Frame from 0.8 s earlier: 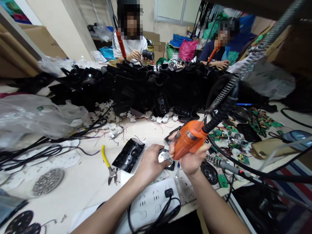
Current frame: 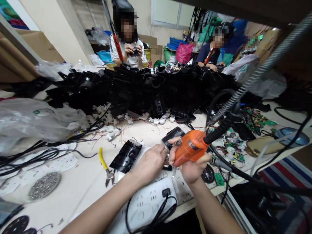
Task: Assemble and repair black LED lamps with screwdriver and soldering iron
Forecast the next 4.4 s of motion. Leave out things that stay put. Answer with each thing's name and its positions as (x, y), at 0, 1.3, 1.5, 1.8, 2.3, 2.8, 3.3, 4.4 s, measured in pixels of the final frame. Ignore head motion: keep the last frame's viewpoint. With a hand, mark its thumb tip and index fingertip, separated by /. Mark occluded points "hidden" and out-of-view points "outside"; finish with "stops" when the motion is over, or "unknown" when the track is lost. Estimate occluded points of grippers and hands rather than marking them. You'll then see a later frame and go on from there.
orange electric screwdriver: (190, 148) (201, 150) (198, 146) (195, 138) (200, 122) stops
white round LED module: (166, 160) (145, 154) (145, 154) (146, 155) (147, 158) (149, 156) (151, 155) (152, 154)
left hand: (162, 159)/(165, 159) (144, 158)/(145, 146) (144, 158)/(145, 146) (145, 158)/(146, 147) (146, 160)/(147, 148) (148, 162)/(148, 151) (149, 158)/(148, 148) (149, 157)/(150, 148)
right hand: (203, 151)/(172, 144) (223, 157)/(186, 140) (217, 150)/(187, 137) (207, 141)/(188, 135) (151, 165)/(151, 150) (152, 161)/(150, 150) (155, 159)/(150, 148) (156, 158)/(151, 147)

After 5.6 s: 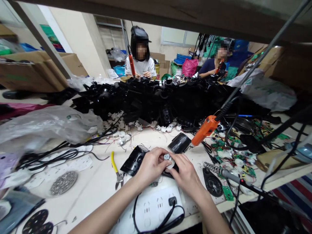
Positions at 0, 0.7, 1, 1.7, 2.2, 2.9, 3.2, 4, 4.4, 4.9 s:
orange electric screwdriver: (205, 130) (205, 130) (210, 133) (198, 144) (196, 149) (189, 145) (201, 146) (174, 142) (174, 142) (196, 143)
white round LED module: (169, 161) (171, 166) (172, 167) (171, 167) (171, 166) (171, 165) (170, 164) (167, 167) (167, 167) (170, 167)
small white geared motor: (166, 157) (170, 163) (171, 164) (170, 163) (170, 163) (170, 163) (170, 162) hidden hidden (169, 163)
left hand: (170, 161)/(170, 156) (173, 166)/(172, 162) (171, 168)/(172, 162) (170, 170)/(172, 163) (170, 170)/(172, 164) (172, 168)/(171, 162) (173, 167)/(170, 160) (170, 167)/(170, 161) (165, 171)/(167, 162) (165, 172)/(164, 166)
right hand: (171, 166)/(166, 154) (214, 148)/(225, 143) (204, 139)/(221, 131) (210, 150)/(191, 137) (212, 151)/(186, 140) (204, 147)/(177, 140) (219, 152)/(185, 141) (190, 143)/(165, 145) (189, 143)/(165, 149) (214, 146)/(179, 136)

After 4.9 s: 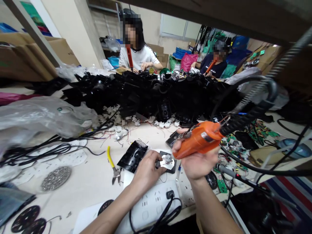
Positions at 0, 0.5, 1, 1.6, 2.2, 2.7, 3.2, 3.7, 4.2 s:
orange electric screwdriver: (199, 140) (204, 140) (205, 139) (197, 143) (197, 144) (198, 145) (192, 143) (187, 136) (188, 138)
left hand: (162, 168)/(162, 162) (168, 173)/(173, 159) (170, 174)/(173, 158) (170, 174)/(173, 159) (174, 177)/(175, 160) (170, 177)/(175, 162) (170, 177)/(172, 164) stops
right hand: (216, 143)/(180, 132) (217, 145)/(191, 144) (223, 144)/(191, 134) (214, 146)/(182, 137) (214, 147)/(182, 137) (217, 149)/(182, 139) (210, 147)/(179, 139) (210, 134)/(174, 135) (209, 138)/(173, 140)

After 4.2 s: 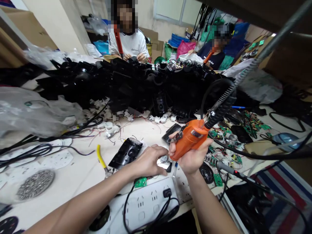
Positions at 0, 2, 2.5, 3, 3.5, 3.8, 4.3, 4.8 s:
orange electric screwdriver: (189, 138) (208, 157) (205, 164) (203, 172) (200, 136) (210, 129) stops
white round LED module: (164, 162) (163, 160) (164, 159) (154, 156) (142, 152) (145, 153) (143, 152) (145, 149)
small green circuit board: (141, 182) (141, 182) (141, 182) (148, 180) (137, 176) stops
left hand: (167, 177)/(169, 160) (168, 174)/(169, 155) (160, 161)/(162, 165) (162, 158)/(168, 159) (141, 155)/(142, 142) (143, 157)/(144, 143) (143, 160)/(146, 143) (143, 156)/(144, 143)
right hand: (212, 138)/(170, 140) (235, 156)/(182, 145) unknown

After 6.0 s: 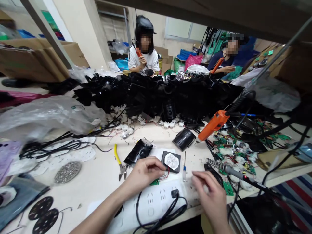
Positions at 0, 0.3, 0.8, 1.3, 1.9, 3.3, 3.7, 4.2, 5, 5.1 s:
soldering iron: (236, 174) (236, 174) (243, 175) (216, 197) (203, 193) (200, 191) (203, 194) (209, 193) (184, 165) (185, 164)
left hand: (165, 172)/(165, 172) (162, 167)/(161, 167) (166, 173)/(166, 175) (170, 175)/(170, 177) (172, 176)/(173, 178) (173, 174)/(172, 178) (172, 174)/(171, 178) (155, 164)/(157, 166) (155, 166)/(160, 167) (157, 169)/(161, 166)
right hand: (195, 177)/(194, 173) (243, 185)/(252, 189) (240, 171)/(238, 175) (207, 192)/(211, 192) (197, 191)/(196, 192) (194, 189)/(193, 188) (199, 193)/(198, 192) (202, 196)/(200, 189) (177, 165)/(173, 153) (178, 165)/(175, 154)

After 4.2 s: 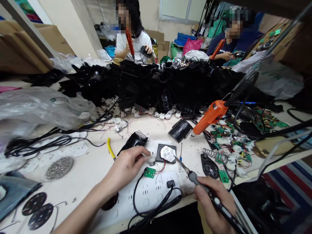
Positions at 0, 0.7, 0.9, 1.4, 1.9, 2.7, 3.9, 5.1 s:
soldering iron: (203, 187) (179, 157) (180, 157) (179, 158) (190, 175) (185, 164) (188, 163) (198, 188)
small white geared motor: (151, 159) (151, 158) (153, 157) (123, 134) (237, 140) hidden hidden hidden
left hand: (149, 157)/(151, 159) (150, 159)/(155, 159) (153, 161)/(156, 159) (132, 136)/(125, 132) (244, 149)/(231, 138) (163, 173)/(165, 176) (167, 161)/(167, 165) (161, 163)/(163, 170)
right hand: (196, 187)/(195, 181) (172, 158)/(168, 146) (173, 157)/(169, 146) (172, 159)/(169, 147) (178, 166)/(178, 153) (178, 161)/(175, 153) (179, 160)/(177, 152) (192, 187)/(186, 178)

